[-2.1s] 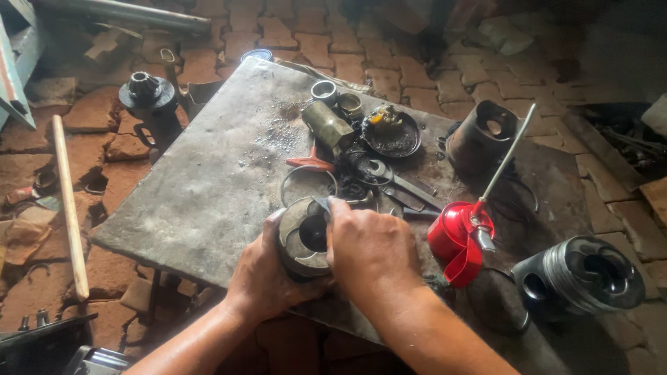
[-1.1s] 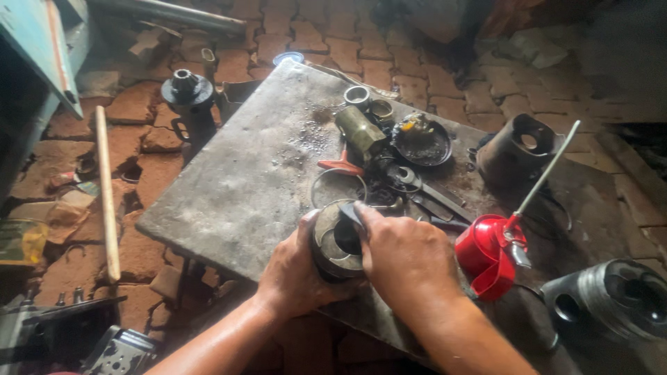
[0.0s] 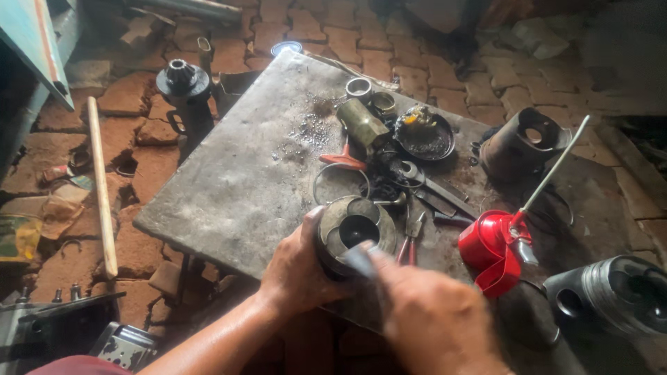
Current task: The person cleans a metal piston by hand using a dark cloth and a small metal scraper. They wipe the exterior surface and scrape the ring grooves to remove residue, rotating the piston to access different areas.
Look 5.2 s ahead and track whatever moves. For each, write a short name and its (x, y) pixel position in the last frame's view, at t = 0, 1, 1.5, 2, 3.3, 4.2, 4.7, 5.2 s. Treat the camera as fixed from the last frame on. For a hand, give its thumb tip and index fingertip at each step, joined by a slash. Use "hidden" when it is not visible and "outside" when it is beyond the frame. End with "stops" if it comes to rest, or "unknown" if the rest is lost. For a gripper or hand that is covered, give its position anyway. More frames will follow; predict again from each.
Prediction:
grooved metal piston: (352, 237) (351, 239) (354, 236) (355, 239) (339, 276) (324, 257) (320, 264) (318, 256)
small flat gray scraper: (361, 259) (385, 253) (348, 280) (398, 243) (393, 251) (375, 263) (370, 248) (361, 265)
left hand: (360, 283)/(321, 205) (362, 286)/(327, 208) (364, 284)/(326, 205) (366, 283)/(328, 205) (318, 247)/(343, 251) (340, 287)/(304, 240) (331, 306)/(309, 234) (329, 296)/(305, 229)
right hand: (391, 284)/(374, 248) (412, 281)/(396, 244) (385, 307)/(359, 260) (421, 272)/(402, 225) (398, 269)/(386, 245) (370, 268)/(359, 258) (371, 264)/(372, 252) (355, 275)/(362, 269)

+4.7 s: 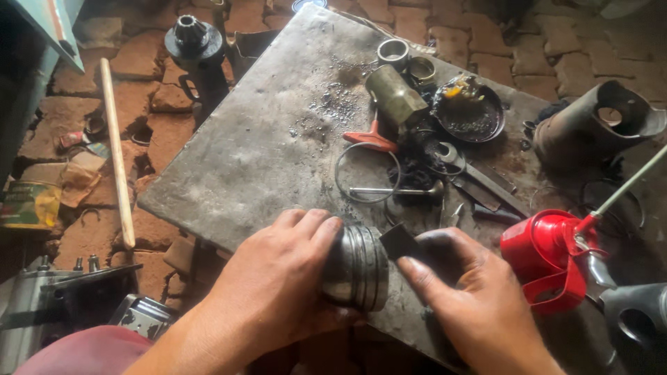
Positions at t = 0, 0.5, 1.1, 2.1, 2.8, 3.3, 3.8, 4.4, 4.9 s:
grooved metal piston: (346, 267) (344, 257) (345, 260) (349, 254) (339, 259) (338, 256) (343, 253) (353, 263) (352, 260)
small flat gray scraper: (406, 248) (395, 267) (396, 255) (390, 275) (382, 223) (377, 216) (373, 206) (416, 321) (406, 286)
left hand: (358, 318)/(334, 229) (355, 306)/(329, 224) (355, 306)/(325, 238) (343, 316)/(327, 240) (356, 316)/(322, 241) (357, 304)/(320, 242) (357, 291)/(323, 237) (357, 313)/(324, 243) (345, 308)/(328, 240)
right hand: (407, 268)/(407, 251) (387, 281)/(395, 270) (385, 262)/(400, 243) (379, 278)/(387, 255) (384, 239)/(390, 232) (381, 233)/(387, 226) (379, 232)/(384, 217) (401, 320)/(412, 304) (392, 327)/(407, 300)

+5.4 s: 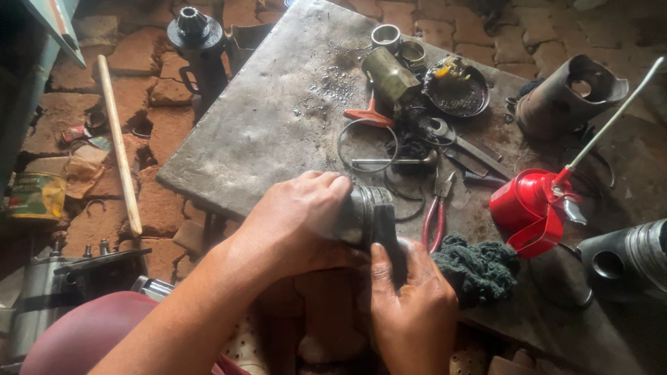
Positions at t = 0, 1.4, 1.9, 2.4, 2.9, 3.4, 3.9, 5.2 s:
small flat gray scraper: (386, 237) (371, 204) (363, 188) (364, 178) (370, 218) (415, 223) stops
dark green cloth: (475, 270) (475, 270) (475, 270) (475, 270) (475, 270) (475, 270) (451, 242) (347, 153)
left hand: (351, 262)/(337, 198) (354, 247)/(338, 199) (347, 251)/(341, 196) (360, 243)/(338, 193) (359, 244)/(330, 195) (366, 253)/(332, 190) (345, 254)/(334, 187) (331, 247)/(340, 189)
right hand: (378, 247)/(393, 239) (370, 223)/(377, 191) (369, 204)/(369, 174) (373, 190)/(374, 168) (373, 229)/(374, 204) (442, 239)/(492, 211) (453, 259)/(463, 222) (352, 158)/(358, 146)

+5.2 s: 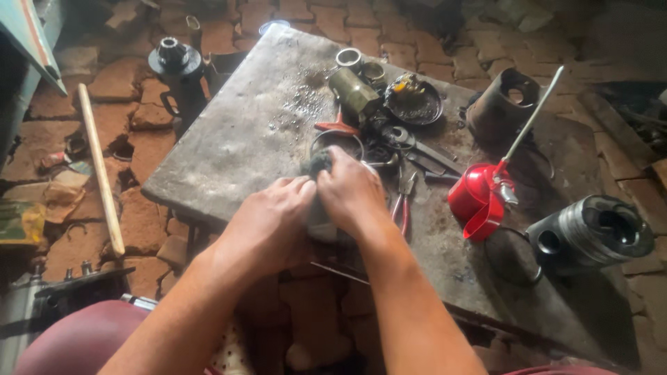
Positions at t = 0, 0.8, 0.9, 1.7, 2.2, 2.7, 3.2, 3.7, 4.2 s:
grooved metal piston: (320, 214) (328, 209) (329, 210) (333, 198) (322, 196) (314, 198) (333, 199) stops
dark green cloth: (320, 164) (387, 269) (401, 257) (362, 229) (359, 200) (338, 181) (370, 229) (376, 202) (372, 225)
left hand: (308, 248)/(314, 194) (317, 246)/(310, 183) (320, 251)/(310, 189) (303, 228)/(319, 170) (301, 218)/(310, 158) (305, 228)/(314, 142) (298, 224)/(317, 135) (312, 231)/(309, 150) (321, 231)/(313, 131)
right hand: (324, 168)/(330, 158) (405, 256)/(398, 245) (431, 247)/(431, 235) (347, 273)/(356, 242) (359, 230)/(369, 190) (314, 214)/(322, 185) (307, 250)/(317, 221) (372, 205)/(383, 197) (342, 248)/(354, 237)

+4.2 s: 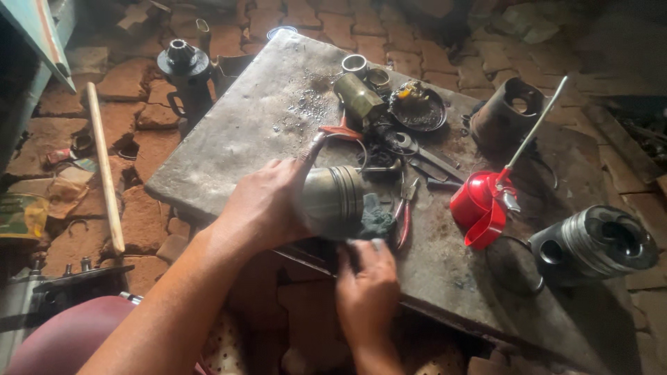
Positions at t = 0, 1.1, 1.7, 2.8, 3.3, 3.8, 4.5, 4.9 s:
grooved metal piston: (329, 201) (331, 199) (320, 200) (317, 193) (324, 189) (315, 196) stops
dark green cloth: (372, 225) (347, 229) (338, 181) (377, 185) (360, 205) (357, 205) (348, 227) (353, 151)
left hand: (321, 231)/(315, 132) (320, 233)/(319, 141) (318, 225)/(312, 152) (321, 209)/(272, 149) (322, 208)/(316, 200) (318, 191)/(314, 192) (308, 167)/(309, 182) (310, 170)/(309, 182)
right hand: (342, 248)/(354, 238) (335, 250)/(348, 228) (339, 197)/(346, 182) (365, 199)/(382, 186) (347, 229)/(363, 219) (352, 216)/(366, 208) (313, 251)/(344, 234) (349, 149)/(353, 152)

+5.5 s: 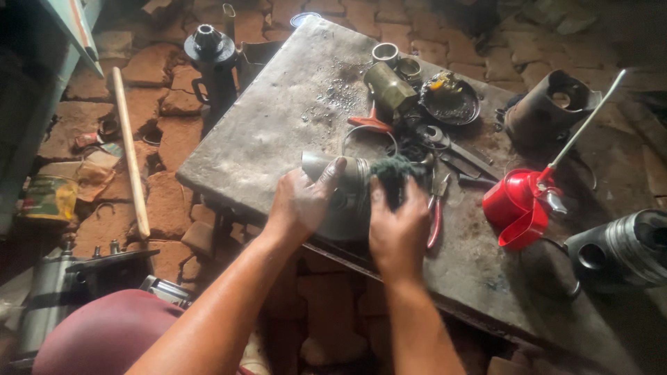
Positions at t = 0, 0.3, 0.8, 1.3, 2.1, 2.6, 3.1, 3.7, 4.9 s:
grooved metal piston: (337, 187) (338, 187) (342, 184) (333, 188) (346, 182) (330, 209) (332, 225) (349, 240) (352, 219)
small flat gray scraper: (408, 208) (408, 208) (408, 208) (408, 208) (408, 208) (408, 208) (405, 230) (492, 268) (406, 210)
dark green cloth: (394, 177) (381, 145) (383, 203) (365, 152) (458, 189) hidden hidden (473, 321) (473, 321)
left hand: (340, 164)/(340, 172) (338, 158)/(334, 173) (340, 155)/(339, 173) (336, 154)/(332, 172) (340, 155)/(343, 175) (322, 187)/(323, 203) (326, 207)/(329, 221) (341, 233)/(344, 242) (355, 215)/(357, 224)
right hand: (374, 182)/(386, 178) (371, 147)/(370, 143) (359, 224)/(379, 219) (358, 178)/(372, 169) (482, 184)/(471, 172) (411, 259)/(426, 236) (404, 260)/(418, 236) (517, 289)/(505, 277) (377, 252)/(394, 251)

